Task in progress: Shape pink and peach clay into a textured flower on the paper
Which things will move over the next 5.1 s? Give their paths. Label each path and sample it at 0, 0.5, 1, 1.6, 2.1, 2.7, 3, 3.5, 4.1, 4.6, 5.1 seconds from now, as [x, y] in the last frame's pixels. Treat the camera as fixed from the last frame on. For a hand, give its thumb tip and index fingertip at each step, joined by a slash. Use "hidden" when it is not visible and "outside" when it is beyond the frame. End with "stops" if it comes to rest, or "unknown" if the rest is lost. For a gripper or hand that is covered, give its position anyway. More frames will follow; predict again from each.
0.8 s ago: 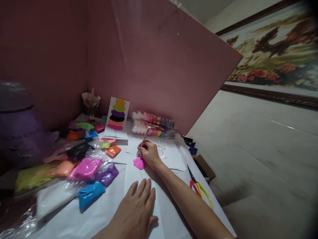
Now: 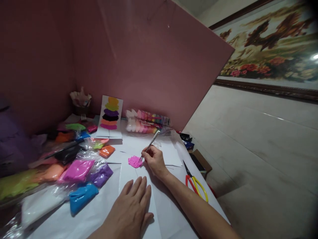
metal fork: [149, 146] [148, 149] [145, 146] [137, 145] [135, 143] [134, 139] [139, 137] [144, 138] [149, 144] [148, 144] [146, 143]
right hand: [142, 153]/[142, 153] [140, 155]/[140, 157] [138, 155]/[137, 155] [133, 155]/[133, 156] [132, 152]/[132, 153] [131, 148]/[131, 149] [134, 144]/[134, 144] [138, 145]/[139, 145] [143, 150]/[144, 151] stops

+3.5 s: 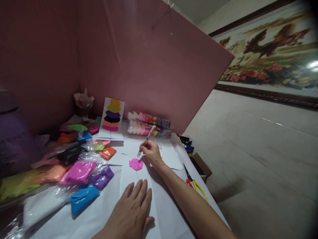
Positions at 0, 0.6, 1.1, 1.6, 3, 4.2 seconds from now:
metal fork: [146, 141] [150, 147] [149, 146] [147, 145] [148, 146] [151, 145]
right hand: [140, 147]/[141, 147] [145, 152]/[145, 153] [144, 154]/[144, 154] [143, 152]/[144, 153] [142, 152]/[143, 153] [145, 150]/[146, 151]

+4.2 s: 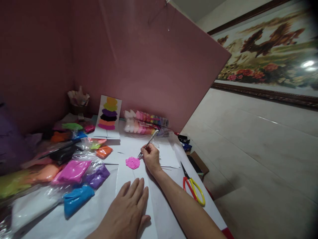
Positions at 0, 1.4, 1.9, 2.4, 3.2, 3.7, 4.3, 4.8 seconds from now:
metal fork: [148, 143] [144, 146] [143, 146] [144, 145] [143, 147] [140, 146] stops
right hand: [142, 148]/[142, 150] [137, 152]/[137, 152] [137, 152]/[136, 153] [138, 151]/[137, 152] [136, 154]/[136, 155] stops

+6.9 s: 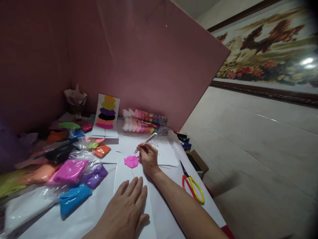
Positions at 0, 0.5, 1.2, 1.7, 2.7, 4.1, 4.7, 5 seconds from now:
metal fork: [146, 142] [141, 145] [140, 148] [138, 148] [137, 148] [141, 151] [140, 150] [138, 150]
right hand: [138, 147]/[138, 149] [131, 153]/[133, 152] [130, 153]/[131, 152] [129, 154]/[129, 155] [130, 153]/[129, 153] [132, 151]/[132, 152] [131, 154]/[131, 155] [130, 155]/[129, 155]

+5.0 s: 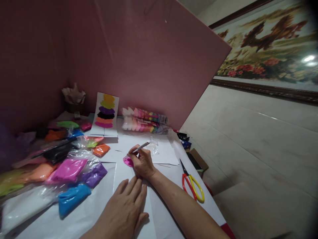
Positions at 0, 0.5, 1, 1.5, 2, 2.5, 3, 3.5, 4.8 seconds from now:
metal fork: [138, 149] [137, 149] [137, 149] [138, 149] [140, 149] [142, 153] [144, 151] [153, 142] [158, 159]
right hand: [129, 154]/[128, 154] [130, 152]/[128, 153] [130, 152]/[128, 152] [131, 150]/[129, 151] [132, 150]/[130, 151] [133, 149]/[131, 150] [134, 148]/[133, 149] [142, 140]/[144, 142] [145, 160]/[147, 163]

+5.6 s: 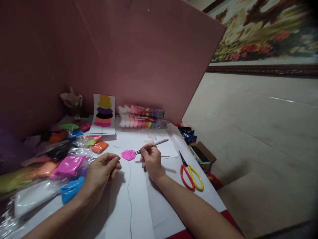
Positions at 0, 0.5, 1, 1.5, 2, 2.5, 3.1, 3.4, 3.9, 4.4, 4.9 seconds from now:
metal fork: [152, 145] [152, 145] [153, 145] [151, 143] [136, 141] [107, 138] [107, 141] [109, 143] [110, 145] stops
left hand: [124, 155]/[119, 161] [131, 149]/[129, 153] [130, 149]/[134, 149] [134, 146]/[135, 145] [143, 150]/[142, 150] [118, 139]/[116, 147] [117, 141]/[116, 149] [119, 143]/[117, 149] [118, 148]/[116, 153] stops
right hand: [141, 148]/[142, 151] [141, 147]/[144, 148] [144, 146]/[145, 148] [144, 147]/[141, 151] [137, 153]/[135, 160] [143, 153]/[138, 151] [140, 154]/[135, 153] [141, 153]/[137, 153] [139, 157]/[133, 156] stops

